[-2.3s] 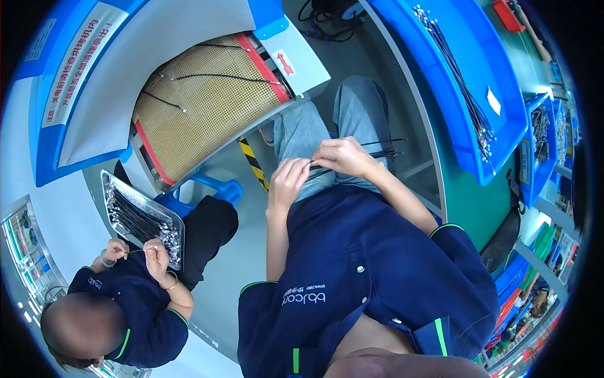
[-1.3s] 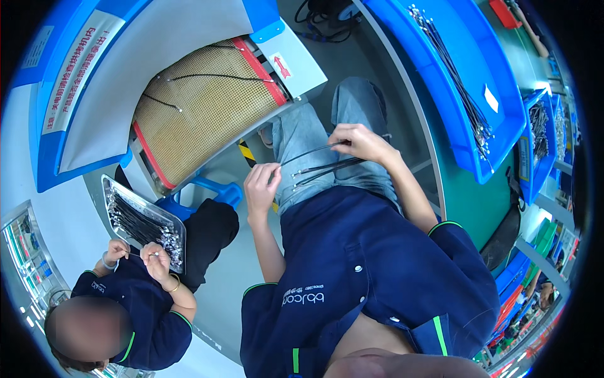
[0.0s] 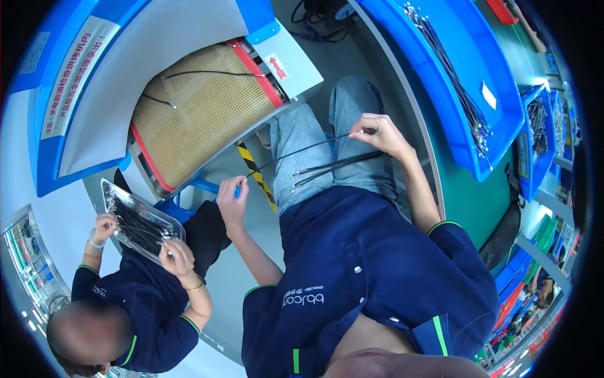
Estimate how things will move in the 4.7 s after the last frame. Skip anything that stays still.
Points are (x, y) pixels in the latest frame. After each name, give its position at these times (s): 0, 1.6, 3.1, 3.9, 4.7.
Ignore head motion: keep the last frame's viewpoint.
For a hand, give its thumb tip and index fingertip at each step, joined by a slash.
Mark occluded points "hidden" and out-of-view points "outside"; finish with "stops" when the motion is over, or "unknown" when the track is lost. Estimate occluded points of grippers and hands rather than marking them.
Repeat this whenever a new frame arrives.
black cable with metal ends: (300, 150) (206, 94) (224, 87) stops
small bunch of black cables: (342, 163) (342, 163) (454, 74) hidden hidden
left hand: (244, 181)/(242, 179) (182, 96)/(178, 89) (332, 174)/(334, 170) (333, 175)/(335, 173) (212, 175)/(208, 160)
right hand: (351, 137)/(353, 133) (279, 119)/(281, 108) (442, 69)/(444, 45) (448, 71)/(450, 64) (446, 86)/(441, 69)

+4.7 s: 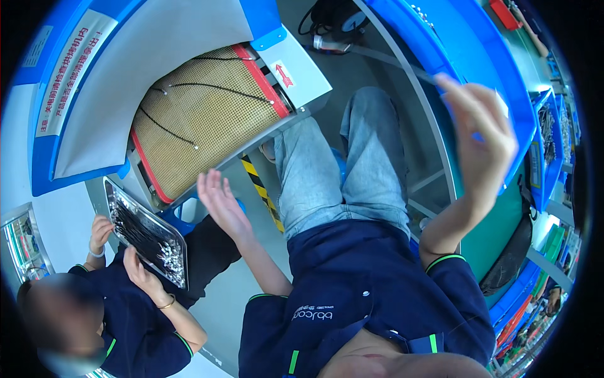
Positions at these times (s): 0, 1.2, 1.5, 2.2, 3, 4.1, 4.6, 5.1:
black cable with metal ends: hidden (353, 158) (358, 158) (361, 159) (359, 158) (352, 160) (320, 157) (312, 162)
left hand: (211, 190)/(207, 174) (294, 184)/(289, 176) (303, 188)/(300, 184) (311, 190)/(308, 189) (309, 184)/(307, 176) (302, 183)/(300, 178) (258, 192)/(256, 189) (249, 198)/(247, 195)
right hand: (462, 89)/(458, 70) (342, 168)/(335, 160) (332, 176)/(324, 169) (321, 184)/(316, 178) (320, 183)/(318, 175) (331, 175)/(328, 168) (362, 151)/(361, 145) (366, 149)/(365, 141)

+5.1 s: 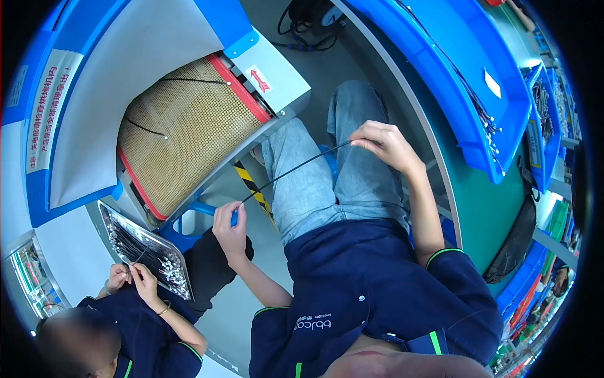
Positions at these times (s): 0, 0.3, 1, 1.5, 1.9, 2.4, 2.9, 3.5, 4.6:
black cable with metal ends: (300, 165) (300, 169) (297, 174) (297, 179) (297, 178) (295, 181) (273, 171) (208, 109) (196, 100)
left hand: (241, 206)/(238, 204) (239, 208)/(236, 205) (237, 212)/(235, 210) (234, 214)/(231, 212) (231, 213)/(228, 212) (232, 214)/(229, 212) (211, 191)/(209, 189) (165, 115)/(163, 112) (281, 175)/(285, 171)
right hand: (355, 146)/(352, 139) (355, 149)/(354, 141) (353, 155)/(355, 150) (356, 159)/(356, 153) (355, 163)/(357, 156) (356, 166)/(357, 160) (341, 159)/(342, 154) (265, 123)/(266, 116) (444, 58)/(438, 37)

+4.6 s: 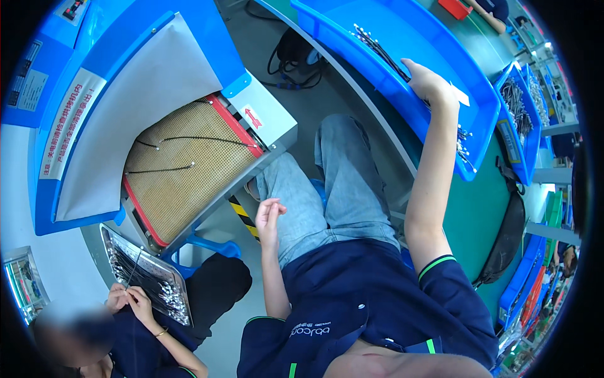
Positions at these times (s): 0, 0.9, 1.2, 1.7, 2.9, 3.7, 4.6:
black cable with metal ends: hidden (424, 78) (420, 78) (446, 40) (335, 186) (335, 185) (339, 184)
left hand: (274, 204)/(278, 200) (301, 211)/(305, 208) (286, 217)/(290, 209) (238, 218)/(251, 199) (289, 208)/(291, 205) (293, 211)/(291, 204) (295, 213)/(289, 207)
right hand: (412, 80)/(406, 63) (407, 67)/(412, 62) (408, 75)/(414, 69) (446, 47)/(447, 42) (304, 206)/(300, 201) (314, 201)/(307, 197) (306, 208)/(302, 204)

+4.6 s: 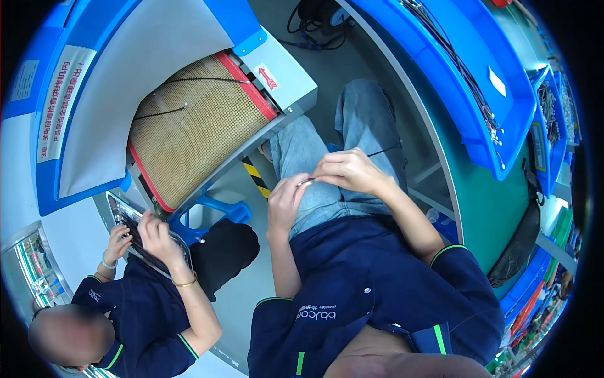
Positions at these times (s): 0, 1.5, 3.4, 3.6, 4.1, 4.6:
black cable with metal ends: (359, 158) (351, 161) (296, 169) (289, 169) (226, 121) (216, 109)
left hand: (308, 183)/(302, 177) (304, 183)/(303, 178) (240, 205)/(238, 203) (232, 199)/(230, 196) (183, 130)/(180, 128) (177, 116)/(172, 108)
right hand: (321, 180)/(317, 175) (318, 178)/(318, 172) (353, 154)/(358, 152) (351, 154)/(353, 151) (291, 130)/(291, 124) (278, 124)/(278, 111)

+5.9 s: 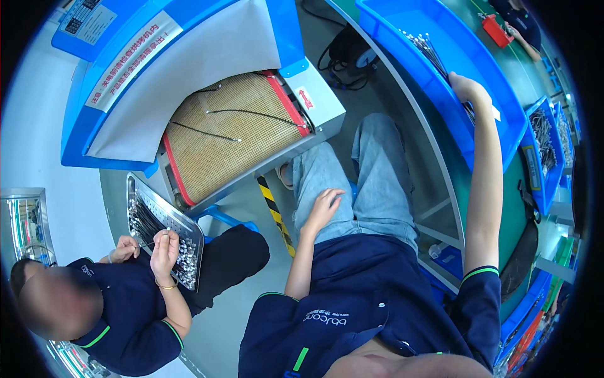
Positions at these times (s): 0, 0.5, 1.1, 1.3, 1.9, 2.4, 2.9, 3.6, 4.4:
large bundle of black cables: (454, 85) (457, 85) (458, 83) (453, 83) (450, 82) (453, 79) (523, 62) (361, 214) (355, 213)
left hand: (340, 199)/(343, 192) (340, 198)/(343, 194) (343, 195)/(346, 192) (337, 196)/(341, 193) (336, 196)/(340, 192) (336, 194)/(340, 191) (336, 194)/(340, 190) (279, 194)/(299, 185) (317, 192)/(316, 185)
right hand: (454, 87)/(452, 82) (443, 86)/(452, 83) (449, 82)/(455, 79) (439, 81)/(445, 74) (433, 77)/(436, 71) (439, 73)/(443, 70) (497, 53)/(503, 36) (363, 228)/(355, 208) (363, 198)/(360, 197)

